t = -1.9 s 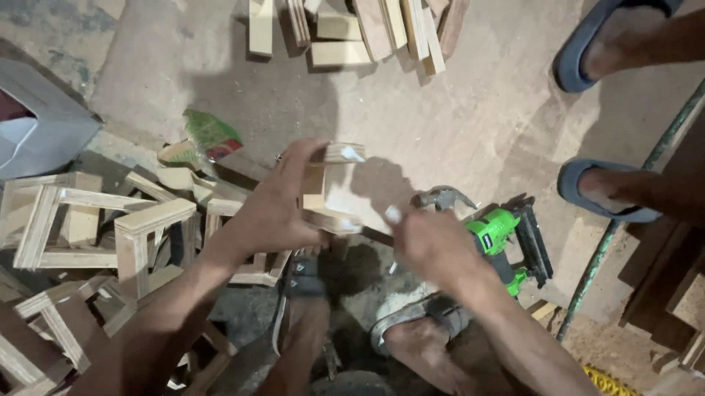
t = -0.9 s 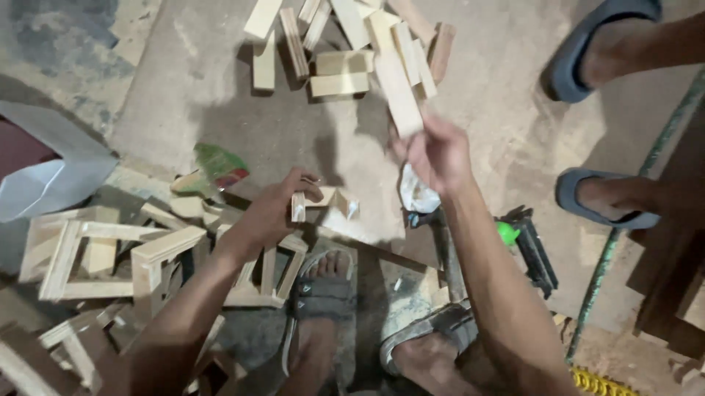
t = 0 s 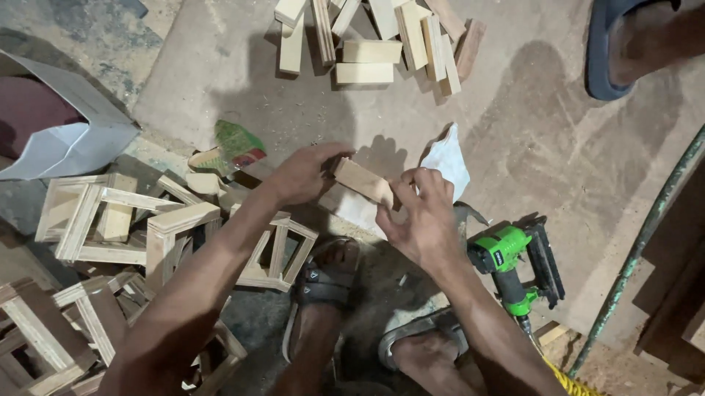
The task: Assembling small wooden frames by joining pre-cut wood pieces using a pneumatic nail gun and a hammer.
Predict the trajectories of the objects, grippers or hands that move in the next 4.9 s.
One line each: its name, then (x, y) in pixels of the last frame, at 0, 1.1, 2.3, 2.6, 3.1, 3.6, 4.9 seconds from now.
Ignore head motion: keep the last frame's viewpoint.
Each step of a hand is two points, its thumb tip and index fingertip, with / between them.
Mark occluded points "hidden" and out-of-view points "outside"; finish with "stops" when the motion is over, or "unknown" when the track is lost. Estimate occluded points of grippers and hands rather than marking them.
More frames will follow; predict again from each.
small plywood frame: (350, 189) (374, 202) (377, 200) (380, 199) (382, 209) (376, 206) (376, 204)
pale plywood strip: (363, 181) (383, 195) (385, 195) (390, 193) (392, 206) (384, 205) hidden
green pneumatic nail gun: (514, 264) (514, 264) (514, 264) (514, 264) (517, 262) (501, 255) (486, 221)
left hand: (330, 182)/(350, 152) (373, 224)/(383, 187) (372, 216)/(394, 187) (375, 219)/(391, 192) (383, 223)/(379, 202) (381, 221)/(379, 202) (391, 187)/(370, 207)
right hand: (383, 205)/(397, 208) (378, 204)/(391, 178) (385, 204)/(393, 177) (448, 226)/(462, 201) (491, 283)/(535, 255) (491, 300)/(487, 259) (465, 273)/(465, 237)

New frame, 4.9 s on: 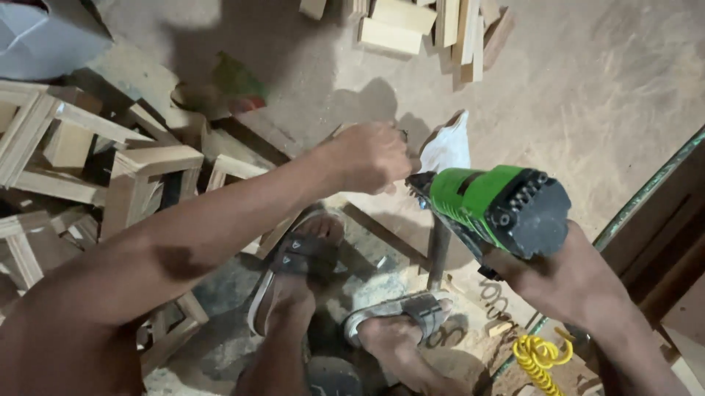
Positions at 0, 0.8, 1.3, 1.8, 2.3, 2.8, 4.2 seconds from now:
small plywood frame: (386, 176) hidden hidden (467, 231) outside hidden outside
green pneumatic nail gun: (496, 211) (476, 253) (488, 262) (500, 270) (511, 277) stops
left hand: (405, 160)/(379, 177) (378, 187)/(364, 184) unknown
right hand: (481, 259)/(480, 223) (529, 243)/(531, 231) unknown

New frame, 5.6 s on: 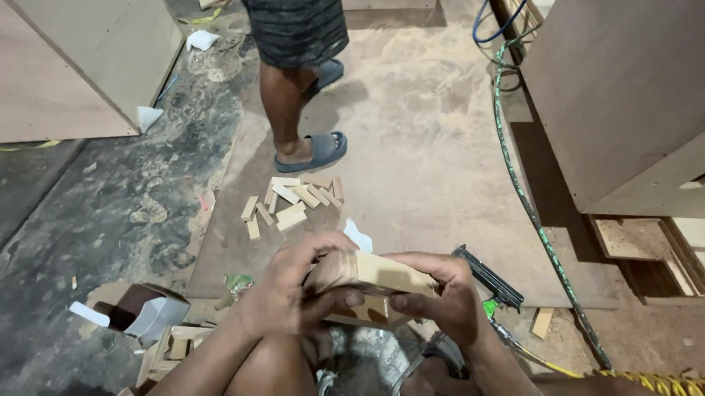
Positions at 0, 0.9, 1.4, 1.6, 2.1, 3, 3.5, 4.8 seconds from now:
small plywood frame: (369, 295) (365, 295) (366, 295) (363, 289) (298, 251) stops
pale plywood strip: (391, 275) (378, 296) (376, 296) (374, 288) (299, 250) stops
left hand: (358, 297)/(354, 250) (357, 318)/(357, 272) (357, 314)/(355, 275) (351, 307)/(349, 275) (295, 258)/(290, 253) (303, 255)/(296, 246) (301, 258)/(299, 245) (303, 263)/(302, 242)
right hand: (389, 301)/(380, 264) (371, 321)/(373, 271) (373, 317)/(370, 273) (365, 307)/(364, 264) (299, 257)/(299, 241) (306, 251)/(303, 240) (308, 253)/(306, 247) (332, 246)/(332, 231)

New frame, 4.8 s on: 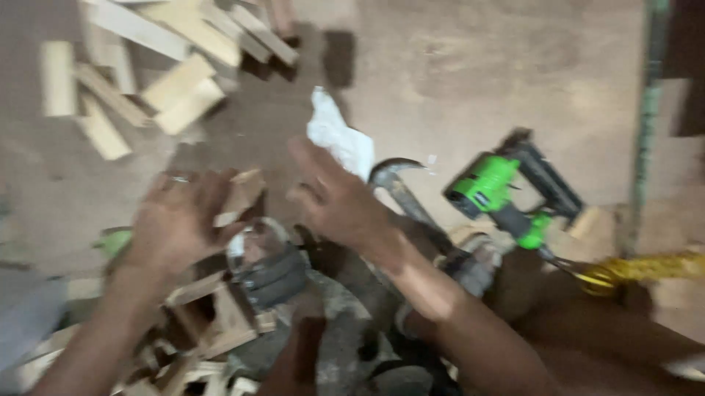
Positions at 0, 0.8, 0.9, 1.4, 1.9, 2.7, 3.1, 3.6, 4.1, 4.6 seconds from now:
small plywood frame: (245, 196) (255, 212) (251, 207) (247, 203) (252, 206) (249, 210) (251, 210) (230, 223) (131, 300) hidden
pale plywood strip: (241, 195) (258, 209) (253, 205) hidden hidden hidden hidden hidden (147, 331) hidden
green pneumatic nail gun: (512, 196) (515, 184) (474, 177) (342, 174) (331, 173) (322, 170) (315, 168) (512, 147) (509, 210) (512, 209)
left hand: (252, 221)/(236, 175) (235, 201)/(240, 201) (229, 198)/(232, 208) (237, 192)/(231, 195) (227, 188)/(227, 210) (230, 191)/(230, 206) (230, 191)/(230, 225) (232, 217)/(252, 214) (99, 302)/(67, 293) outside/(189, 357)
right hand: (307, 190)/(300, 146) (498, 243)/(514, 226) (462, 251)/(468, 214) (326, 272)/(328, 224) (325, 258)/(331, 236) (324, 252)/(331, 217) (323, 248)/(329, 211) (496, 195)/(539, 165) (478, 249)/(538, 197) (540, 182)/(571, 142)

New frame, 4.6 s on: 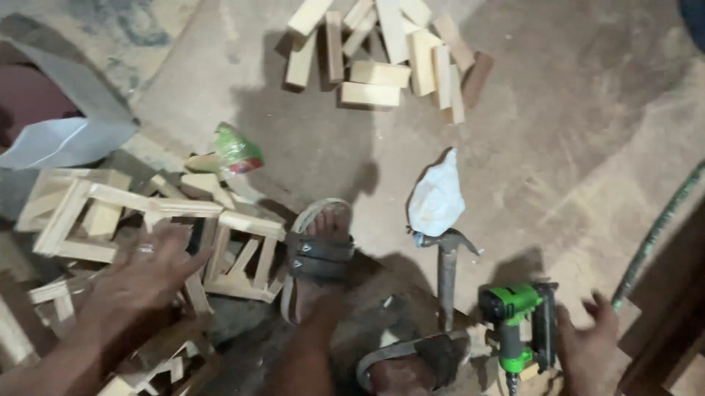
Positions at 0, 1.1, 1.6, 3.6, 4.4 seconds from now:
white plastic glue bag: (436, 198) (418, 192) (432, 211) (408, 175) (426, 242)
shallow square wooden box: hidden (583, 156) (565, 154) (96, 204) (96, 204)
light plywood block: (370, 95) (369, 118) (366, 112) (353, 101) (335, 151)
tan plywood block: (380, 74) (380, 74) (380, 74) (380, 74) (377, 136)
left hand: (154, 291)/(203, 259) (366, 132)/(364, 111) (373, 152)/(370, 108) (265, 186)/(271, 114) (342, 159)/(346, 160)
right hand: (561, 307)/(592, 293) (404, 213)/(424, 178) (550, 163)/(590, 159) (395, 189)/(420, 167) (425, 220)/(433, 208)

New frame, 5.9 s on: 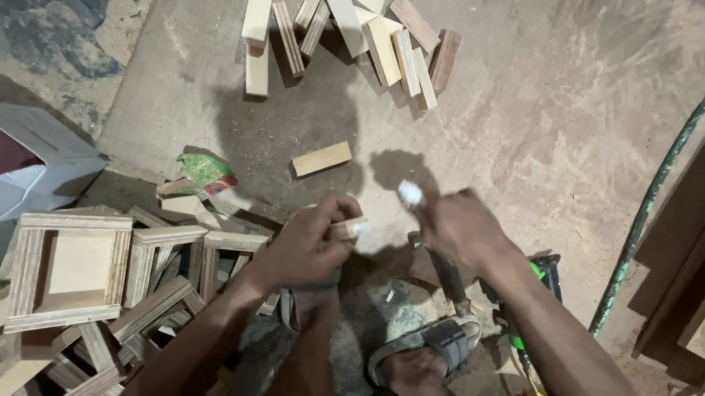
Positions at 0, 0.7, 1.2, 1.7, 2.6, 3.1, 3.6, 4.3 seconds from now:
white plastic glue bag: (412, 196) (445, 169) stops
light plywood block: (347, 230) (378, 215) (433, 225) (407, 213) (382, 214) (390, 210) stops
tan plywood block: (322, 158) (322, 158) (328, 164) (361, 204) (371, 204) (365, 206) (367, 206) (371, 205)
left hand: (348, 249)/(359, 222) (351, 193)/(353, 177) (320, 151)/(334, 148) (355, 183)/(364, 173) (376, 223)/(385, 189) (367, 217)/(376, 194) (364, 217)/(375, 194) (367, 224)/(377, 195)
right hand: (407, 214)/(423, 232) (375, 224)/(372, 205) (452, 210)/(405, 205) (410, 227)/(416, 221) (379, 209)/(377, 185) (383, 209)/(381, 186) (379, 211)/(379, 186) (490, 258)/(531, 241)

